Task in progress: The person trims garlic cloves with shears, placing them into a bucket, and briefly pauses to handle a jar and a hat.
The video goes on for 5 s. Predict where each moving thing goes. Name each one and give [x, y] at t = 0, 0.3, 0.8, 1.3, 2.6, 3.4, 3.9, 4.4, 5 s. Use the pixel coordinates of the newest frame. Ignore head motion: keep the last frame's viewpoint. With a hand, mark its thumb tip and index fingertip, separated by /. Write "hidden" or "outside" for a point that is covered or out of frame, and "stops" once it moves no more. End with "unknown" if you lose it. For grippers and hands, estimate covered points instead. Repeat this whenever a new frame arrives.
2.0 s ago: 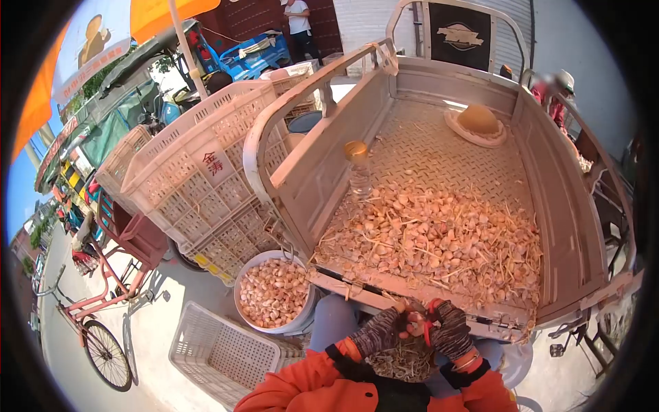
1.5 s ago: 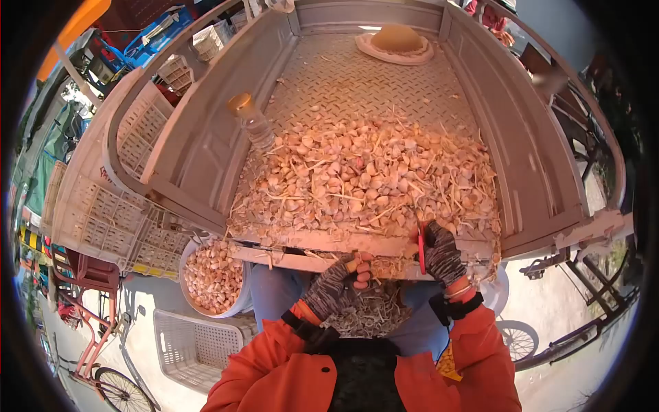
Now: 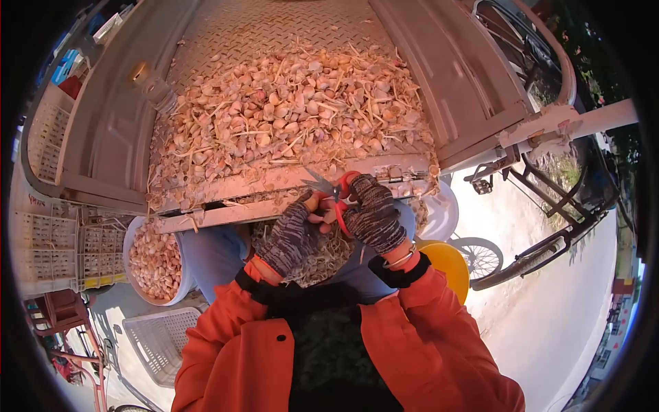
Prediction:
red-handled shears: [334, 192] [370, 137] [363, 171] [341, 228] [364, 159] [389, 141] [416, 176] [386, 216] [427, 158]
garlic clove: [323, 206] [313, 153] [345, 183] [331, 236] hidden hidden hidden hidden hidden
garlic clove: hidden hidden hidden hidden hidden hidden [383, 131] [367, 197] hidden
left hand: [308, 199]/[327, 196] [314, 152]/[321, 134] [336, 184]/[344, 156] [333, 238]/[336, 235] [307, 203]/[309, 188] [351, 164]/[359, 143] [387, 139]/[384, 125] [362, 199]/[367, 191] [366, 144]/[365, 129]
right hand: [340, 203]/[343, 181] [364, 151]/[368, 137] [342, 183]/[343, 178] [341, 236]/[353, 216] [356, 176]/[365, 162] [394, 151]/[396, 134] [411, 188]/[418, 174] [382, 231]/[395, 214] [422, 171]/[425, 160]

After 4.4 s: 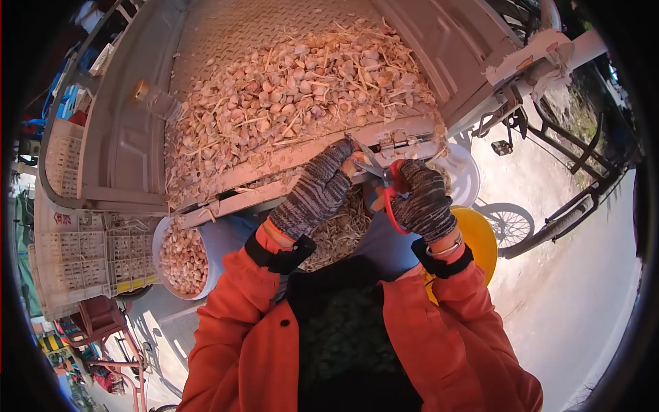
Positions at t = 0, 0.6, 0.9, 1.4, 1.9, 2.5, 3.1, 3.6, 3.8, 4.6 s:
red-handled shears: [385, 178] [427, 117] [410, 80] [369, 152] [391, 144] [394, 132] [402, 97] [346, 169] [314, 187] [279, 78]
garlic clove: hidden hidden hidden hidden hidden hidden [385, 103] [316, 197] [189, 243] hidden
left hand: [351, 161]/[360, 154] [363, 113]/[361, 99] [353, 138]/[349, 131] [326, 107]/[330, 105] [371, 121]/[373, 108] [379, 96]/[380, 82] [386, 112]/[379, 102] [322, 204]/[323, 198] [193, 237]/[195, 230] [231, 146]/[227, 133]
right hand: [383, 194]/[394, 174] [424, 131]/[426, 119] [410, 95]/[419, 79] [369, 167]/[374, 143] [375, 166]/[378, 150] [394, 145]/[394, 132] [404, 104]/[408, 97] [327, 184]/[335, 174] [318, 196]/[315, 184] [268, 102]/[272, 92]

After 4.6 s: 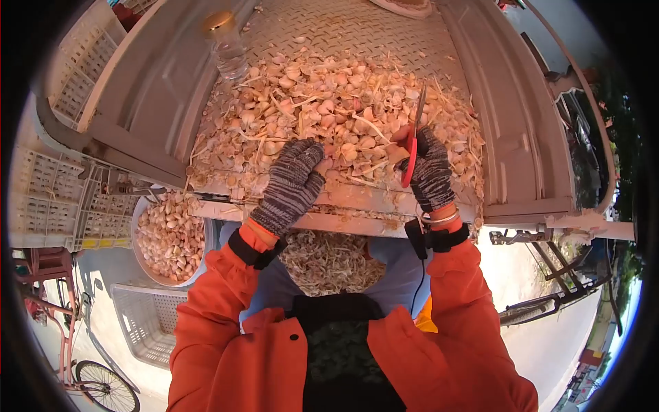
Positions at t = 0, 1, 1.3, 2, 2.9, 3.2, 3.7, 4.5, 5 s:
red-handled shears: [415, 132] [410, 232] [407, 269] [428, 257] [382, 273] [396, 268] [445, 251] [410, 161] [376, 168]
garlic clove with stem: [325, 160] [387, 212] [392, 254] [393, 266] hidden hidden hidden hidden hidden
garlic clove: hidden hidden hidden hidden hidden [406, 179] [422, 232] hidden hidden
garlic clove: hidden hidden hidden hidden hidden hidden hidden [367, 143] [353, 168]
left hand: [325, 167]/[328, 150] [376, 198]/[379, 200] [394, 253]/[395, 250] [384, 258]/[388, 254] [431, 236]/[440, 222] [395, 196]/[400, 183] [416, 230]/[419, 222] [364, 177]/[362, 151] [355, 185]/[355, 169]
right hand: [392, 147]/[397, 138] [404, 249]/[420, 232] [405, 279]/[414, 271] [403, 275]/[411, 261] [380, 278]/[377, 273] [400, 267]/[390, 267] [427, 251]/[435, 240] [405, 170]/[409, 158] [385, 176]/[388, 161]

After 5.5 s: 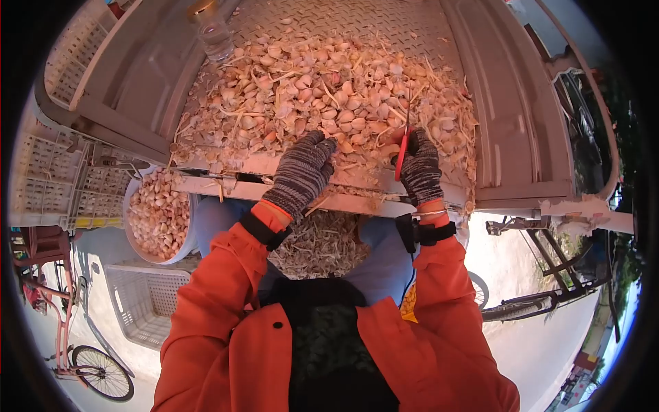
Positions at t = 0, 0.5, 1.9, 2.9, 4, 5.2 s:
red-handled shears: [406, 135] [379, 178] [415, 170] [429, 154] [401, 208] [332, 132]
garlic clove: [329, 136] [339, 155] hidden hidden hidden hidden
garlic clove: hidden hidden [377, 149] [383, 180] [338, 216] hidden
left hand: [324, 158]/[326, 141] [342, 178]/[340, 162] [370, 180]/[373, 162] [378, 161]/[386, 179] [336, 209]/[345, 207] [261, 215]/[259, 214]
right hand: [392, 148]/[397, 138] [379, 193]/[388, 170] [414, 176]/[418, 162] [405, 177]/[405, 155] [377, 225]/[380, 216] [340, 144]/[348, 129]

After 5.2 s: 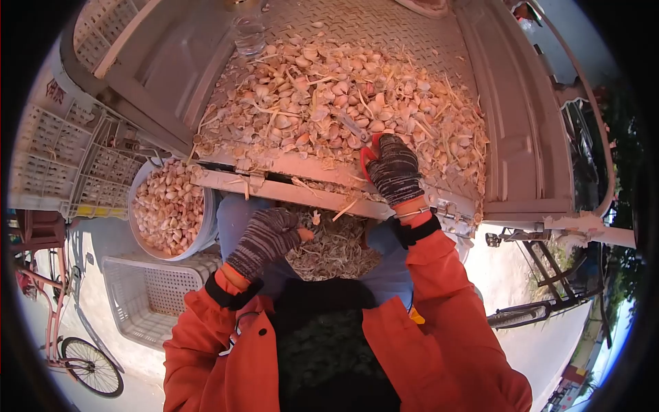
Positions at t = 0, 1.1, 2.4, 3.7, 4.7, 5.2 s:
red-handled shears: [367, 140] [272, 109] [357, 230] [352, 192] [343, 195] [341, 188]
garlic clove: hidden hidden [326, 223] [306, 171] hidden hidden
left hand: [295, 216]/[291, 215] [223, 176]/[225, 162] [320, 225]/[328, 216] [307, 175]/[312, 141] [182, 199]/[174, 181] [261, 158]/[262, 140]
right hand: [373, 153]/[381, 139] [276, 119]/[283, 105] [347, 242]/[351, 242] [361, 204]/[367, 187] [330, 210]/[329, 213] [327, 205]/[331, 195]

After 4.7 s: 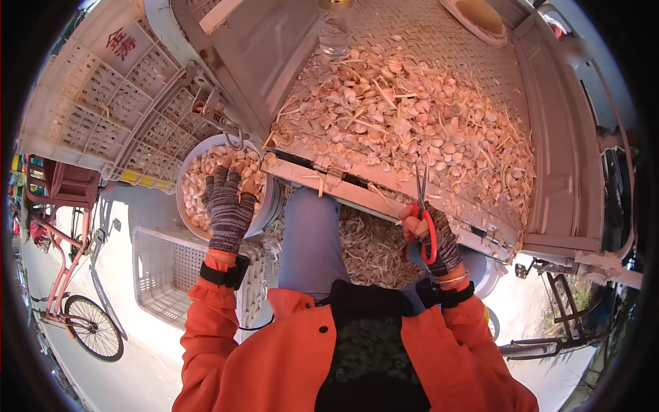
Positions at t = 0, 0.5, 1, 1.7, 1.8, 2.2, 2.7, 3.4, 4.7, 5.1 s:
red-handled shears: [422, 208] [418, 201] [422, 207] [419, 235] [414, 241] [430, 261] [415, 296] [413, 245] [437, 228] [436, 223]
garlic clove with stem: hidden hidden [371, 129] [395, 213] [394, 218] [433, 248] hidden hidden hidden hidden
garlic clove: hidden hidden hidden hidden hidden hidden hidden [377, 133] [347, 174] [357, 127]
left hand: [254, 184]/[248, 165] [343, 158]/[347, 142] [361, 148]/[371, 128] [387, 207]/[388, 201] [387, 213]/[387, 208] [431, 237]/[432, 234] [491, 294]/[509, 280] [379, 161]/[380, 142] [360, 182]/[359, 168] [362, 132]/[368, 130]
right hand: [409, 219]/[406, 222] [404, 214]/[408, 205] [405, 215]/[410, 206] [415, 244]/[427, 232] [409, 253]/[418, 243] [417, 270]/[413, 264] [415, 282]/[412, 274] [407, 252]/[412, 243] [423, 240]/[417, 246] [429, 229]/[422, 235]

